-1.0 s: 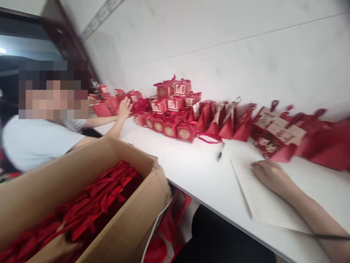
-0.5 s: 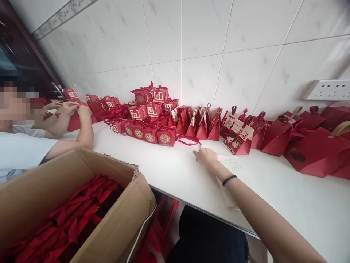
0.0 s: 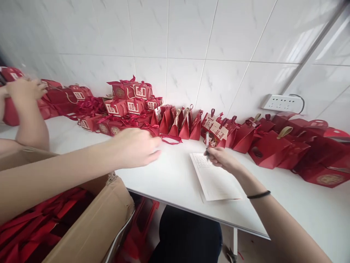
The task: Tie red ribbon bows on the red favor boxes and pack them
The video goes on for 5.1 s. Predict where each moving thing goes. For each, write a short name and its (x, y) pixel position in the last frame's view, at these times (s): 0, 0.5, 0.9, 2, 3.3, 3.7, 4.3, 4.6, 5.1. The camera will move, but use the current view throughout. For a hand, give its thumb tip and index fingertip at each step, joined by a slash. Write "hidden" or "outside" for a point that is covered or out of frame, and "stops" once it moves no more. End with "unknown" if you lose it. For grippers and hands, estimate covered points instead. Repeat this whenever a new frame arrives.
pen with black grip: (207, 145) (227, 156) (231, 158) (230, 156) hidden (242, 164) hidden hidden hidden
red hexagonal favor box with ribbon bow: (150, 131) (150, 131) (150, 131) (150, 131) (150, 137) (211, 139) (217, 146) stops
right hand: (204, 152)/(206, 157) (210, 155)/(215, 161) (212, 160)/(218, 164) (214, 162)/(218, 166) (232, 154)/(230, 151) (208, 156)/(227, 135) (217, 156)/(233, 137) (215, 156)/(230, 138) (214, 158)/(229, 138)

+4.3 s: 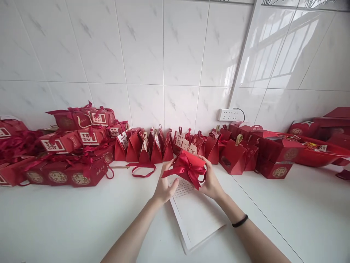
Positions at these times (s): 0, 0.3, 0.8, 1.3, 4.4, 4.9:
left hand: (176, 176)/(174, 159) (175, 178)/(175, 162) (185, 180)/(188, 178) (182, 180)/(173, 154) unknown

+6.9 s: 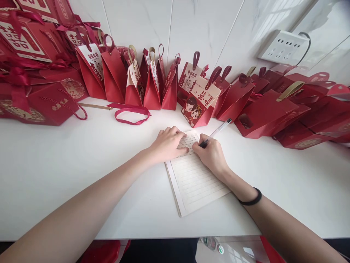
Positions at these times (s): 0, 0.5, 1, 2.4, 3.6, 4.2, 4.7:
pen with black grip: (214, 133) (231, 130) (224, 142) hidden hidden hidden hidden
red hexagonal favor box with ribbon bow: (41, 104) (41, 104) (41, 104) (196, 113) (195, 127) (197, 125) (197, 129)
left hand: (187, 149)/(185, 137) (186, 149)/(185, 138) (134, 111)/(129, 93) (203, 132)/(174, 95) (177, 113)/(176, 120) (185, 138)/(175, 138) (189, 142)/(191, 122)
right hand: (196, 146)/(203, 149) (209, 131)/(215, 139) (224, 133)/(217, 126) (195, 143)/(216, 110) (203, 148)/(216, 108) (205, 147)/(219, 104) (224, 130)/(219, 123)

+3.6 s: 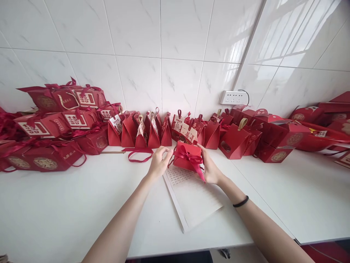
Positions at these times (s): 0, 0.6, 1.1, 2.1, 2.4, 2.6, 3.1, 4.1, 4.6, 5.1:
left hand: (172, 150)/(173, 155) (180, 166)/(173, 167) (184, 169)/(182, 155) (182, 155)/(183, 158) (179, 155)/(180, 160) (177, 155)/(178, 160) (170, 151)/(174, 154) unknown
right hand: (195, 172)/(196, 144) (196, 171)/(198, 140) (200, 157)/(200, 153) (201, 151)/(205, 160) (201, 151)/(204, 161) (201, 152)/(199, 159) (202, 151)/(202, 159) (189, 174)/(189, 171) (178, 171)/(175, 169) (181, 168)/(182, 162)

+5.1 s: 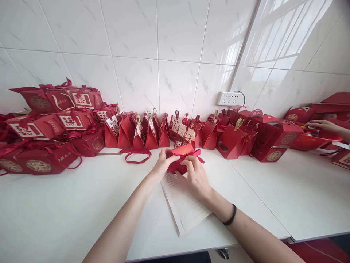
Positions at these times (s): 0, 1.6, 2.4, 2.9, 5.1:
left hand: (179, 155)/(173, 151) (185, 161)/(174, 151) (185, 161)/(174, 152) (184, 161)/(175, 151) (171, 155)/(171, 157)
right hand: (179, 168)/(179, 162) (180, 181)/(170, 181) (196, 163)/(192, 163) (191, 167)/(204, 172) (194, 153)/(197, 163)

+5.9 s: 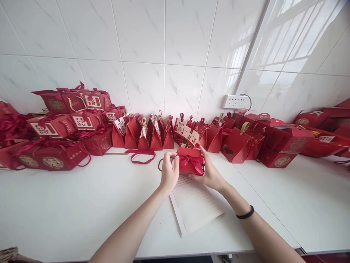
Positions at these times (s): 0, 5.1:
right hand: (188, 176)/(199, 146) (209, 171)/(207, 171)

